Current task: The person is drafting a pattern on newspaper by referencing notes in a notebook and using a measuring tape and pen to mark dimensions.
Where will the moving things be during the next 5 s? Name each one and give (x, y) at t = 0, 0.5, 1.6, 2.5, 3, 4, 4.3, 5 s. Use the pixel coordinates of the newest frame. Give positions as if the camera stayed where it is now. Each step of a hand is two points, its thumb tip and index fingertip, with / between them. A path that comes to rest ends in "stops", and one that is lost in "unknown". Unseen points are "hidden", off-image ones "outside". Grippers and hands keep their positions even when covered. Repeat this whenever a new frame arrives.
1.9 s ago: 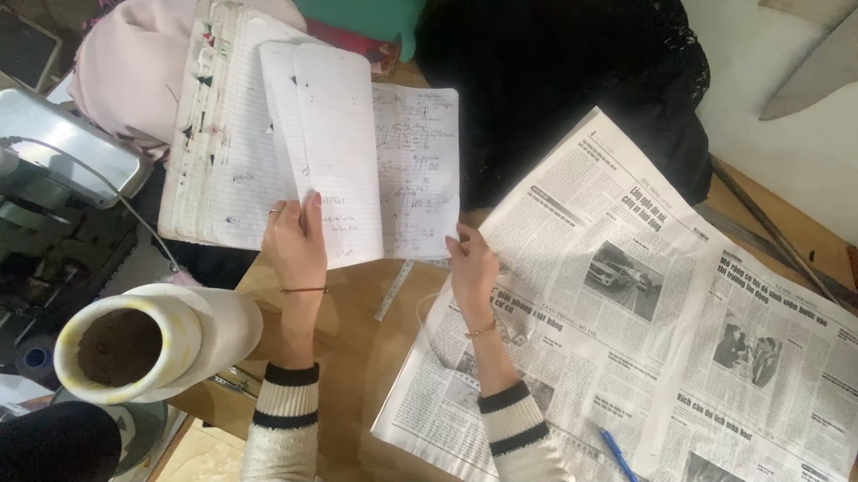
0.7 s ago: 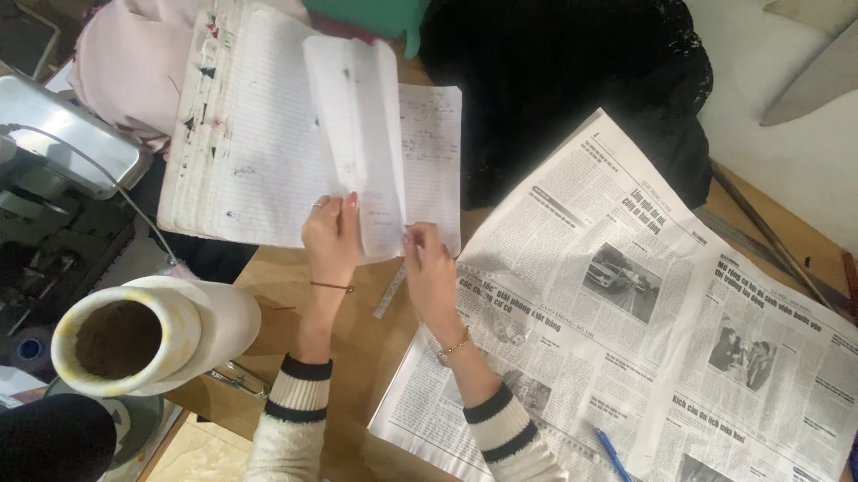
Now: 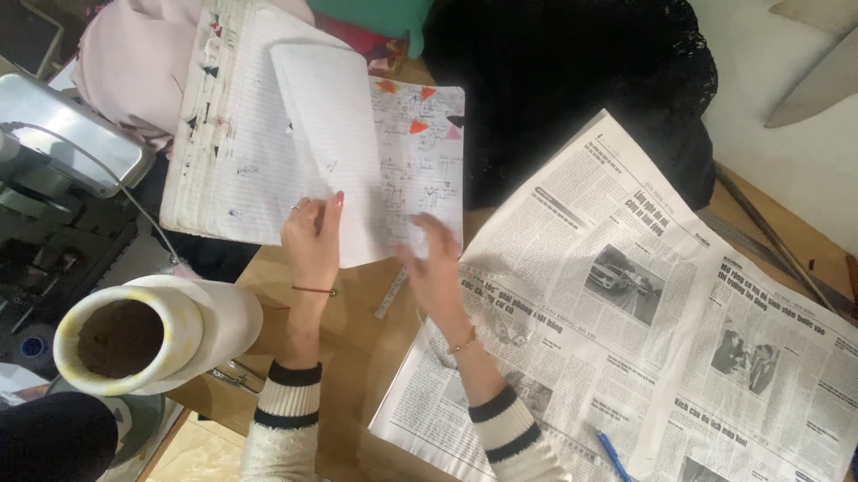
left hand: (339, 194)/(340, 224) (343, 204)/(351, 205) (319, 203)/(297, 196) (362, 210)/(351, 230) (301, 199)/(296, 203) (289, 197)/(290, 203) (296, 203)/(294, 210) (290, 204)/(287, 214)
right hand: (397, 241)/(412, 214) (381, 229)/(392, 207) (448, 237)/(459, 241) (351, 240)/(378, 196) (383, 231)/(382, 215) (360, 226)/(342, 188) (431, 231)/(462, 198) (445, 226)/(469, 203)

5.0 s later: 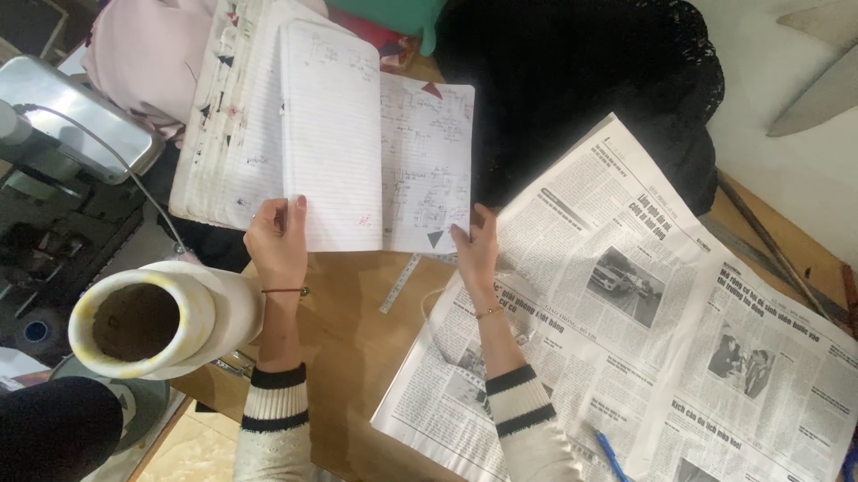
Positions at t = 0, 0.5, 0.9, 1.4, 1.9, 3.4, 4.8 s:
left hand: (296, 199)/(293, 209) (295, 200)/(296, 212) (309, 207)/(299, 218) (358, 206)/(348, 224) (420, 222)/(416, 225) (418, 213)/(416, 231) (311, 202)/(316, 213)
right hand: (450, 226)/(474, 204) (451, 227)/(475, 205) (452, 230)/(474, 206) (452, 230)/(444, 221) (415, 228)/(431, 217) (408, 231)/(428, 216) (454, 224)/(455, 234)

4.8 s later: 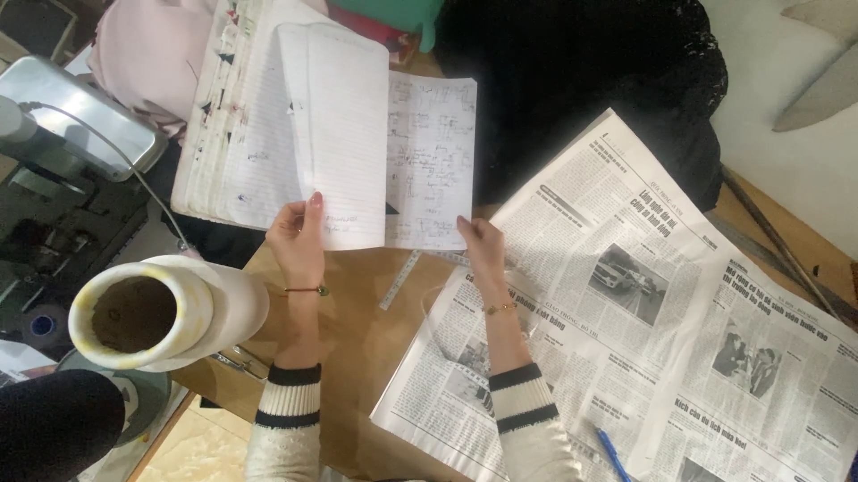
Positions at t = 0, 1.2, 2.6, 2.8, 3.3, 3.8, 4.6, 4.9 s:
left hand: (315, 196)/(320, 207) (406, 207)/(403, 220) (436, 206)/(418, 209) (384, 198)/(374, 203) (305, 193)/(307, 203) (296, 191)/(298, 198) stops
right hand: (457, 220)/(459, 230) (447, 216)/(445, 210) (434, 231)/(435, 226) (442, 217)/(447, 223) (454, 227)/(465, 243) (454, 228)/(466, 243) (452, 231)/(470, 221) (451, 233)/(472, 215)

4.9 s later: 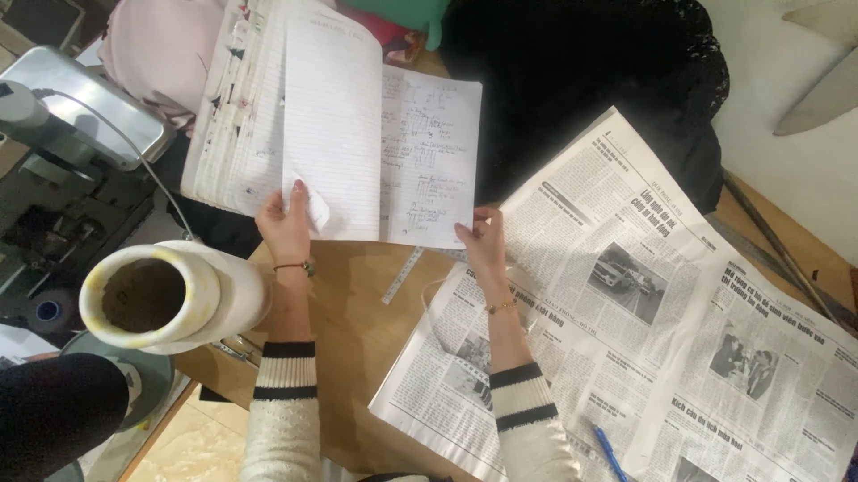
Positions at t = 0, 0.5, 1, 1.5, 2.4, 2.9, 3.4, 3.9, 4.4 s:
left hand: (306, 180)/(305, 186) (306, 182)/(305, 188) (326, 191)/(334, 200) (405, 211)/(396, 216) (314, 189)/(321, 198) (365, 206)/(373, 206) (397, 208)/(399, 198) (298, 201)/(282, 187) (300, 205)/(273, 189)
right hand: (453, 227)/(475, 210) (456, 229)/(455, 223) (456, 231)/(445, 223) (479, 206)/(468, 206) (455, 224)/(457, 233) (454, 228)/(475, 210) (454, 216)/(453, 224) (459, 219)/(458, 231) (461, 221)/(460, 233)

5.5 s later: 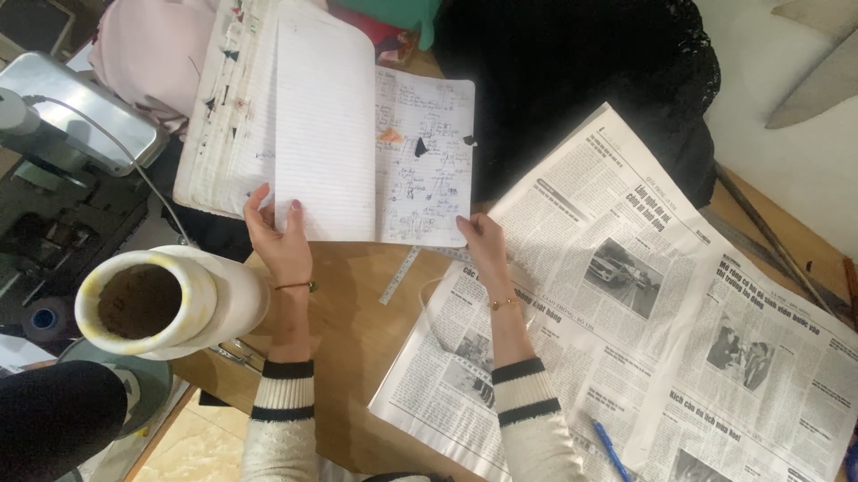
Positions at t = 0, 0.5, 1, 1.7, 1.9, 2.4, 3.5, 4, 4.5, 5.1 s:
handwritten lined notebook: (369, 139) (366, 139) (372, 139) (358, 174) stops
white measuring tape: (454, 359) hidden hidden (456, 352) (459, 354) (499, 381) (512, 390) (478, 371) (476, 364) (487, 376)
blue pen: (611, 451) (611, 451) (611, 451) (611, 451) (611, 451) (611, 451) (615, 447) (618, 438) outside outside
left hand: (295, 207)/(267, 191) (261, 198)/(231, 188) (335, 201)/(310, 179) (533, 464)/(562, 426) (547, 473)/(574, 435) (551, 475)/(569, 430) outside/(601, 457) (532, 437)/(524, 399) (536, 429)/(547, 410) (563, 446)/(566, 447)
right hand: (457, 218)/(458, 227) (455, 220)/(457, 228) (455, 222)/(466, 212) outside outside outside outside/(661, 478) (630, 475)/(638, 472) outside outside

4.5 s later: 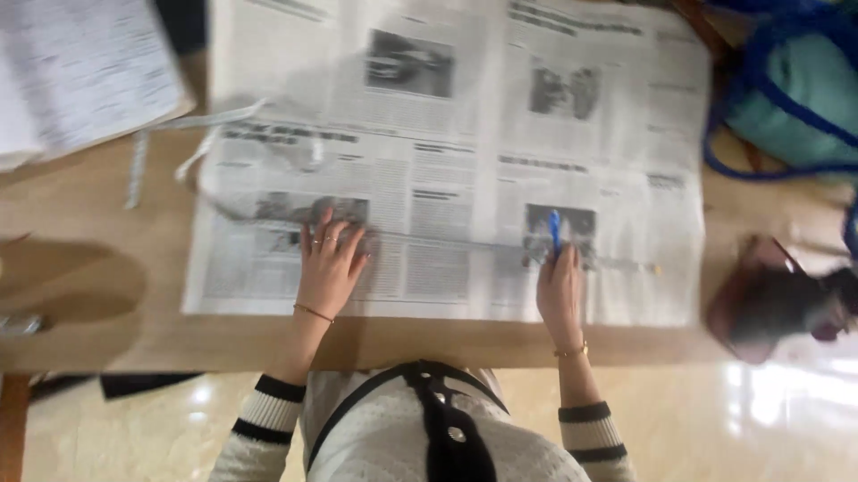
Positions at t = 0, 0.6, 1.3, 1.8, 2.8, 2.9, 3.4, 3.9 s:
white measuring tape: (255, 220) (265, 225) (258, 282) (227, 283) (195, 283) (194, 283) (208, 278) (203, 276)
blue pen: (555, 236) (574, 262) (606, 284) (598, 286) (633, 308) (647, 310) (651, 296) (654, 299)
left hand: (364, 255)/(362, 232) (409, 260)/(409, 259) (255, 283)/(265, 278) (224, 305)/(227, 281) (189, 304)/(174, 276) (183, 305)/(173, 279) (249, 312)/(234, 285) (235, 310)/(216, 286)
right hand: (555, 256)/(556, 258) (580, 272)/(575, 258) (607, 287)/(609, 274) (602, 287)/(602, 287) (637, 317)/(640, 294) (642, 321)/(652, 295) (622, 299)/(641, 301) (638, 292)/(646, 309)

